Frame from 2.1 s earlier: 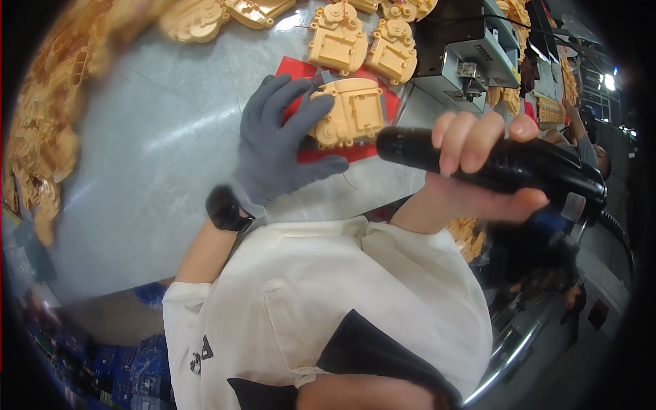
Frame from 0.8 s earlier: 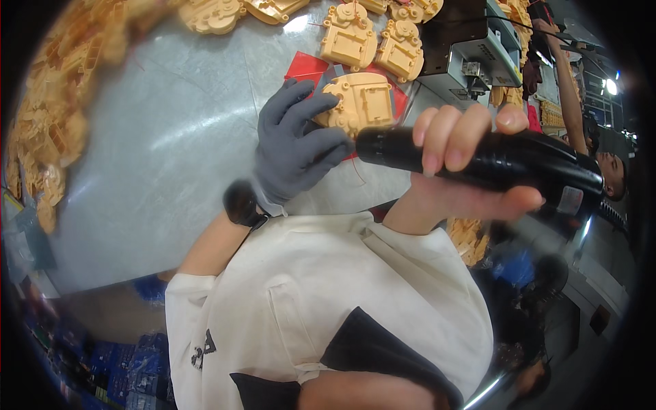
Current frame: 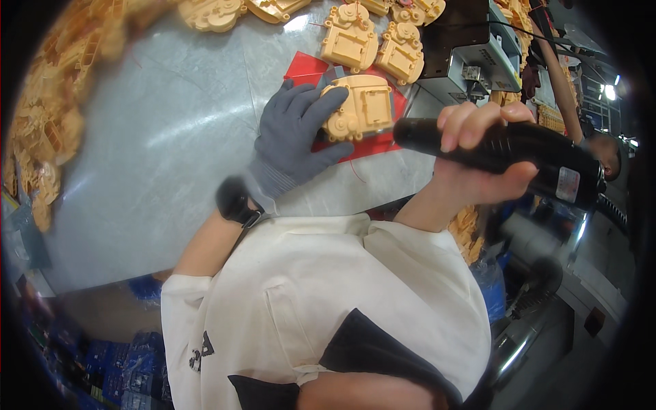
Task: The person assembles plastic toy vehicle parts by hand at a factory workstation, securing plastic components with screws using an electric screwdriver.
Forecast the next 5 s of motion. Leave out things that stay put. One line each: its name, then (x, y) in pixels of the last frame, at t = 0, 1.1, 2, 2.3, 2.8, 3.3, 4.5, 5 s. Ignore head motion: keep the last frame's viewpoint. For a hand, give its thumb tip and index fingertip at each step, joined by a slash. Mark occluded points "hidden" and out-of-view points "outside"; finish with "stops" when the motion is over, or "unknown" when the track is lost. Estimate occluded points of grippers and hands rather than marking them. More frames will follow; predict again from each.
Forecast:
black electric screwdriver: (502, 150) (542, 128) (486, 87) (485, 85) (534, 82) (559, 136) (508, 156) (451, 122)
tan plastic gearbox housing: (356, 108) (354, 108) (362, 102) (362, 105) (351, 96) (347, 107) (357, 102) (369, 113)
left hand: (341, 147)/(340, 91) (345, 142)/(339, 92) (349, 136)/(345, 84) (351, 138)/(345, 86) (333, 132)/(328, 83) (331, 142)/(328, 93) (343, 140)/(342, 82) (366, 143)/(346, 85)
right hand: (539, 196)/(511, 108) (543, 113)/(545, 100) (527, 79)/(524, 70) (519, 72)/(516, 66) (504, 57)/(518, 52) (553, 107)/(559, 105) (440, 151)/(471, 93) (411, 111)/(433, 76)

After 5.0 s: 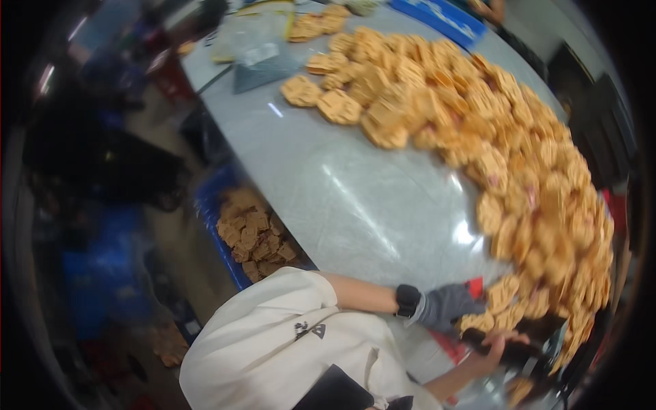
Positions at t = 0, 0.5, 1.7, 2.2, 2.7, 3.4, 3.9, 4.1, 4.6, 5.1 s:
black electric screwdriver: (507, 352) hidden (501, 373) (505, 368) (510, 365) (512, 362) (510, 365) (511, 363) (511, 361) (512, 349)
right hand: (499, 336)/(518, 329) (514, 362)/(539, 344) outside/(567, 392) outside/(560, 391) outside/(555, 394) (532, 404)/(560, 386) (535, 405)/(565, 385) (532, 406)/(561, 387) (532, 405)/(560, 386) (525, 398)/(548, 386)

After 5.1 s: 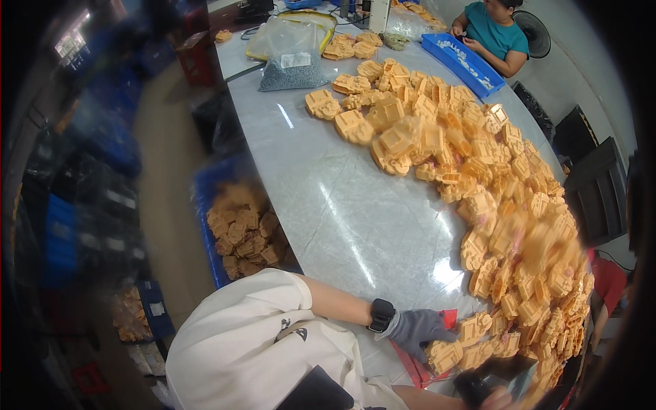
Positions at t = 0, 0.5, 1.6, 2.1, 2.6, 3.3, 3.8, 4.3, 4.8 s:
black electric screwdriver: (475, 391) (475, 401) outside outside (512, 390) (512, 372) (515, 371) (511, 370) (509, 370)
tan plastic gearbox housing: (444, 356) (443, 361) (434, 346) (436, 349) (438, 356) (441, 357) (443, 357) (438, 356) (444, 354)
left hand: (424, 367)/(454, 340) (423, 367)/(454, 342) (411, 349)/(445, 325) (414, 352)/(446, 328) (416, 356)/(453, 333) (419, 359)/(454, 337) (420, 359)/(454, 336) (415, 359)/(450, 337) (429, 359)/(459, 331)
right hand: outside outside outside outside (503, 363)/(520, 360) (503, 347)/(520, 346) (505, 345)/(521, 345) (498, 346)/(514, 345) (483, 342)/(497, 340)

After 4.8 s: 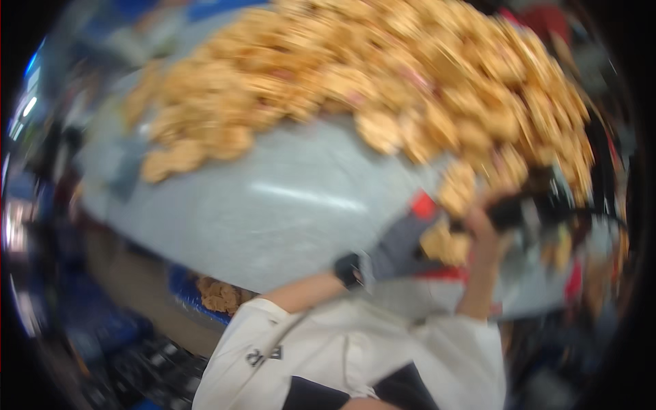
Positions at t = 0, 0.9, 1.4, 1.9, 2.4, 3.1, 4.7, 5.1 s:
black electric screwdriver: (523, 213) (410, 405) (510, 355) (554, 316) (563, 331) (572, 308) stops
tan plastic gearbox housing: (446, 246) (453, 235) (204, 287) hidden hidden hidden hidden hidden
tan plastic gearbox housing: hidden hidden hidden hidden (227, 194) (231, 203) (450, 246) (441, 252)
tan plastic gearbox housing with red wire: hidden hidden hidden hidden (277, 181) (297, 149) stops
left hand: (437, 261)/(438, 216) (450, 235)/(446, 207) (204, 293)/(203, 281) (200, 156)/(171, 137) (283, 138)/(266, 116) (212, 164)/(205, 157) (438, 270)/(459, 239) (423, 272)/(456, 245)

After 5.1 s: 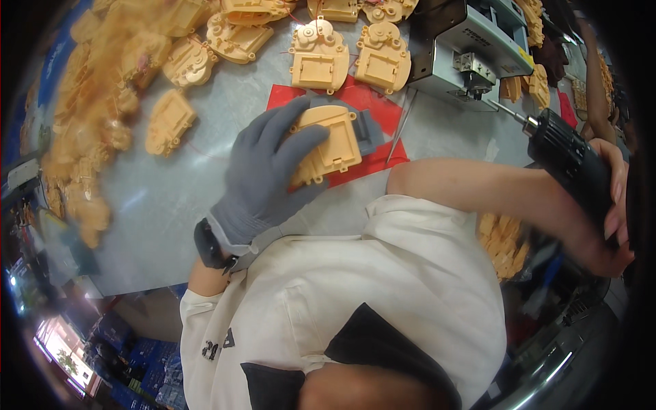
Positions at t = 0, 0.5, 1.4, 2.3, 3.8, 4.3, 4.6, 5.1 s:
black electric screwdriver: (579, 172) (577, 136) (563, 87) (477, 166) (454, 245) (388, 193) (379, 222) (584, 119)
tan plastic gearbox housing: (320, 146) (333, 132) (329, 133) (332, 132) (329, 131) (320, 135) (327, 133) (334, 132)
left hand: (314, 181)/(324, 130) (327, 173)/(336, 117) (330, 165)/(306, 117) (326, 168)/(309, 115) (328, 168)/(307, 113) (330, 168)/(307, 116) (331, 169)/(313, 111) (324, 164)/(307, 111)

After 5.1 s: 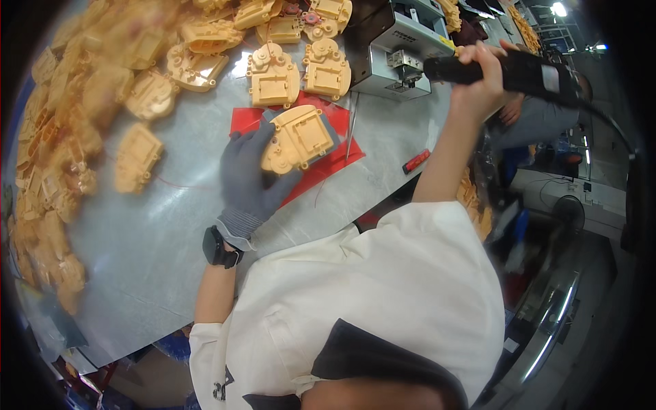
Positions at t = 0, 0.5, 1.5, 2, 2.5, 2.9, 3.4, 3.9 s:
black electric screwdriver: (502, 72) (451, 117) (349, 31) (494, 67) (477, 107) (517, 127) (505, 126) (502, 120)
tan plastic gearbox housing: (296, 139) (291, 139) (286, 135) (223, 212) hidden hidden hidden hidden
tan plastic gearbox housing: hidden hidden hidden (78, 279) (78, 279) (94, 256) (285, 144) (290, 154)
left hand: (292, 171)/(270, 125) (296, 169)/(263, 122) (302, 171)/(238, 116) (226, 227)/(181, 188) (120, 335)/(107, 359) (100, 259)/(85, 262) (246, 171)/(268, 136) (294, 179)/(301, 123)
right hand: (474, 48)/(494, 40) (388, 111)/(410, 48) (265, 77)/(285, 24) (501, 78)/(528, 36) (542, 141)/(568, 107) (560, 153)/(572, 129) (567, 170)/(576, 147) (575, 162)/(563, 155)

